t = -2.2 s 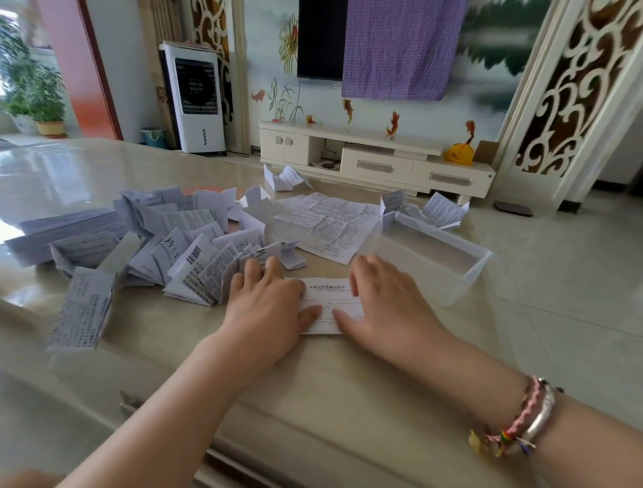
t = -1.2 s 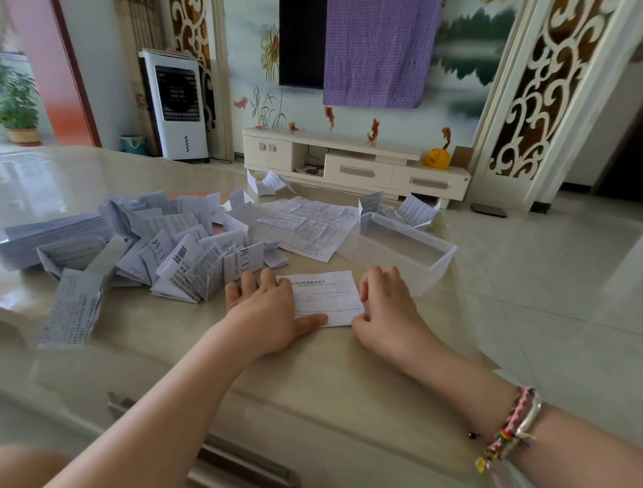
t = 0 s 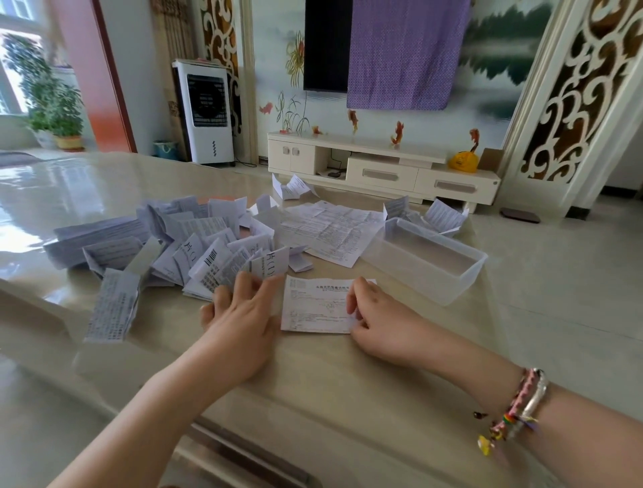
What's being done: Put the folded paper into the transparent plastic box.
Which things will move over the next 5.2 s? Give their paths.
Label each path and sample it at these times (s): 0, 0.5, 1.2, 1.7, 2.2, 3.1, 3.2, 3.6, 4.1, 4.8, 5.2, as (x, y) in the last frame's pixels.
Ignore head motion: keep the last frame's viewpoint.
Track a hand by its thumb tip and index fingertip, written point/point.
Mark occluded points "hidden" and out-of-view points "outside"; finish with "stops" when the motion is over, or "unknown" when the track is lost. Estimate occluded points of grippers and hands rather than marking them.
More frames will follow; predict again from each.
small white printed leaflet: (323, 305) (332, 304) (338, 291) (326, 293) (325, 293) (332, 289) (331, 289) (331, 291) (336, 291) (326, 287) (334, 292)
left hand: (275, 306)/(288, 265) (328, 332)/(325, 315) (321, 283)/(314, 302) (313, 270)/(304, 271) (309, 266)/(299, 267) (324, 285)/(317, 280) (325, 285)/(318, 279) (330, 288)/(318, 278) (288, 297)/(319, 270) (319, 296)/(319, 289) (312, 307)/(327, 307)
right hand: (352, 318)/(348, 309) (351, 324)/(338, 297) (349, 281)/(350, 295) (338, 271)/(349, 277) (338, 268)/(345, 272) (324, 297)/(338, 281) (324, 295)/(339, 282) (334, 295)/(348, 282) (384, 300)/(368, 280) (359, 289)/(340, 279) (367, 296)/(364, 296)

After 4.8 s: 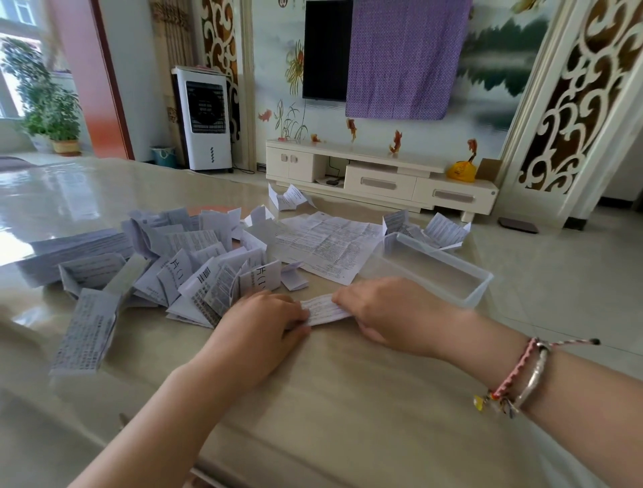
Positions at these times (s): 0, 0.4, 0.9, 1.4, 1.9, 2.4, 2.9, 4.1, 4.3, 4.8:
small white printed leaflet: (321, 309) (330, 316) (348, 322) (346, 331) (343, 328) (344, 324) (349, 327) (395, 229) (412, 209) (417, 219)
left hand: (314, 319)/(315, 310) (307, 331)/(323, 332) (344, 346)/(341, 322) (329, 332)/(328, 312) (346, 342)/(336, 300) (343, 333)/(337, 314) (342, 327)/(336, 312) (321, 256)/(331, 257) (332, 262)/(339, 262) (306, 273)/(316, 274)
right hand: (357, 312)/(337, 300) (367, 321)/(362, 321) (341, 317)/(333, 312) (349, 314)/(370, 326) (340, 309)/(362, 320) (335, 311)/(358, 302) (348, 332)/(369, 316) (400, 238)/(393, 232) (433, 199)/(425, 192) (363, 225)/(358, 219)

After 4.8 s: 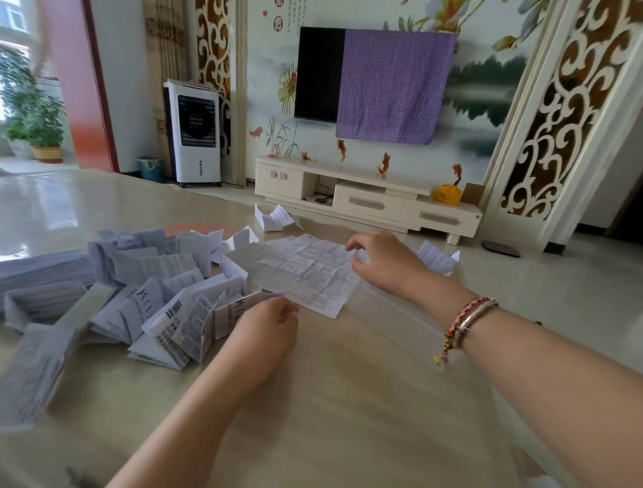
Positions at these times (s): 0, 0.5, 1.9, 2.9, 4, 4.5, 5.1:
large creased leaflet with bold title: (303, 270) (294, 259) (343, 359) (322, 378) (315, 392) (323, 390) (323, 396)
left hand: (288, 306)/(299, 307) (273, 316)/(283, 302) (278, 386)/(301, 363) (273, 375)/(279, 369) (271, 352)/(264, 331) (316, 387)/(302, 364) (335, 434)/(308, 343)
right hand: (351, 255)/(346, 247) (293, 300)/(296, 274) (394, 410)/(372, 379) (378, 348)/(372, 359) (366, 343)/(380, 347) (342, 364)/(361, 327) (401, 411)/(400, 394)

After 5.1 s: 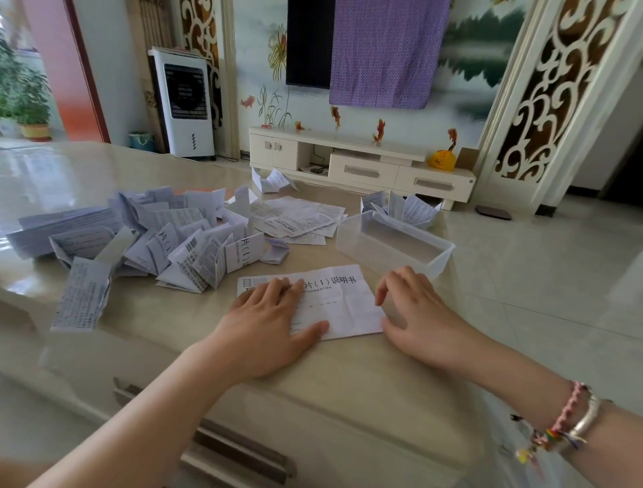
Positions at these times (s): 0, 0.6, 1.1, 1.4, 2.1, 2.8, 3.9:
large creased leaflet with bold title: (316, 302) (321, 299) (328, 297) (310, 309) (303, 316) (305, 317) (320, 299)
left hand: (326, 323)/(304, 271) (322, 323)/(319, 294) (327, 328)/(342, 309) (285, 303)/(281, 289) (269, 307)/(265, 295) (297, 307)/(280, 299) (333, 333)/(283, 298)
right hand: (379, 315)/(377, 302) (384, 299)/(364, 289) (336, 269)/(333, 265) (299, 274)/(290, 275) (283, 290)/(277, 282) (285, 293)/(283, 272) (372, 288)/(358, 268)

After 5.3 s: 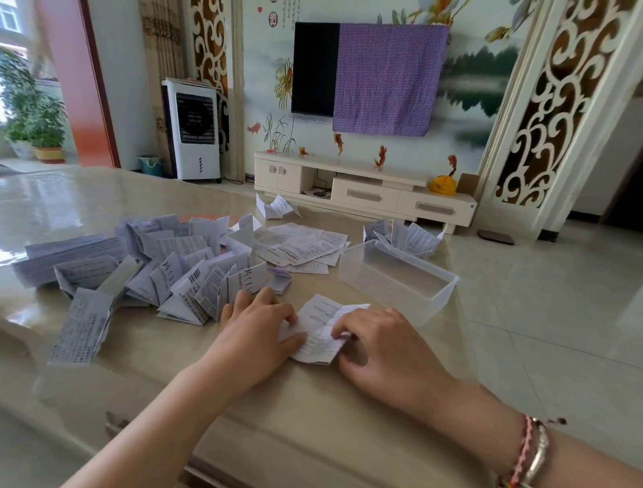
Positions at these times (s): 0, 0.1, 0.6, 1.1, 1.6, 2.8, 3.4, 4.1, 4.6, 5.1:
large creased leaflet with bold title: (321, 328) (320, 325) (333, 316) (332, 324) (336, 326) (342, 326) (346, 325) (339, 328) (325, 332) (330, 330)
left hand: (310, 322)/(302, 309) (314, 329)/(308, 307) (329, 314)/(314, 316) (311, 304)/(302, 294) (331, 306)/(328, 306) (343, 320)/(337, 294) (337, 333)/(327, 343) (325, 334)/(317, 339) (320, 317)/(318, 307) (311, 318)/(318, 313)
right hand: (340, 351)/(334, 344) (341, 345)/(339, 346) (357, 308)/(362, 332) (351, 306)/(368, 326) (345, 315)/(348, 306) (343, 336)/(351, 314) (348, 337)/(344, 319) (325, 318)/(329, 324) (331, 313)/(332, 299) (334, 345)/(325, 321)

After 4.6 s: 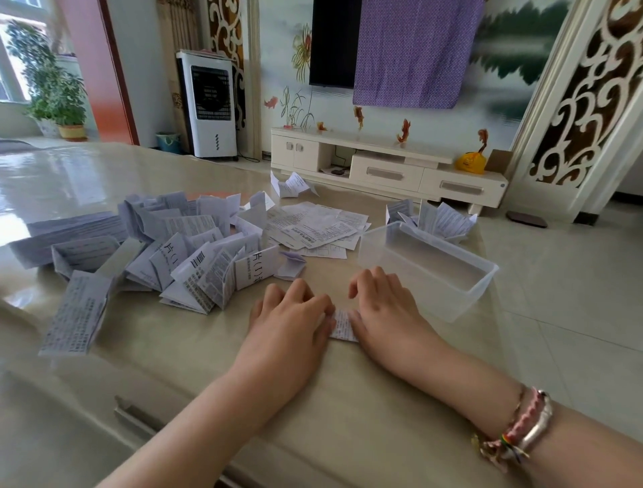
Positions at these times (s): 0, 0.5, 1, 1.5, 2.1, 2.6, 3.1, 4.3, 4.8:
large creased leaflet with bold title: (343, 326) (348, 324) (358, 207) (356, 214) (354, 222) stops
narrow white printed leaflet: (323, 227) (323, 227) (323, 227) (323, 227) (302, 220) (337, 291) (339, 305) (328, 303) (334, 292)
left hand: (336, 309)/(335, 298) (326, 310)/(335, 304) (280, 260)/(299, 263) (281, 253)/(297, 259) (277, 260)/(288, 265) (322, 291)/(321, 260) (310, 313)/(323, 305) (337, 315)/(329, 291) (316, 280)/(311, 289)
right hand: (349, 305)/(351, 289) (352, 343)/(342, 314) (375, 196)/(365, 192) (339, 206)/(341, 203) (316, 232)/(317, 224) (350, 296)/(343, 288) (356, 335)/(347, 318) (329, 307)/(334, 296) (344, 285)/(349, 292)

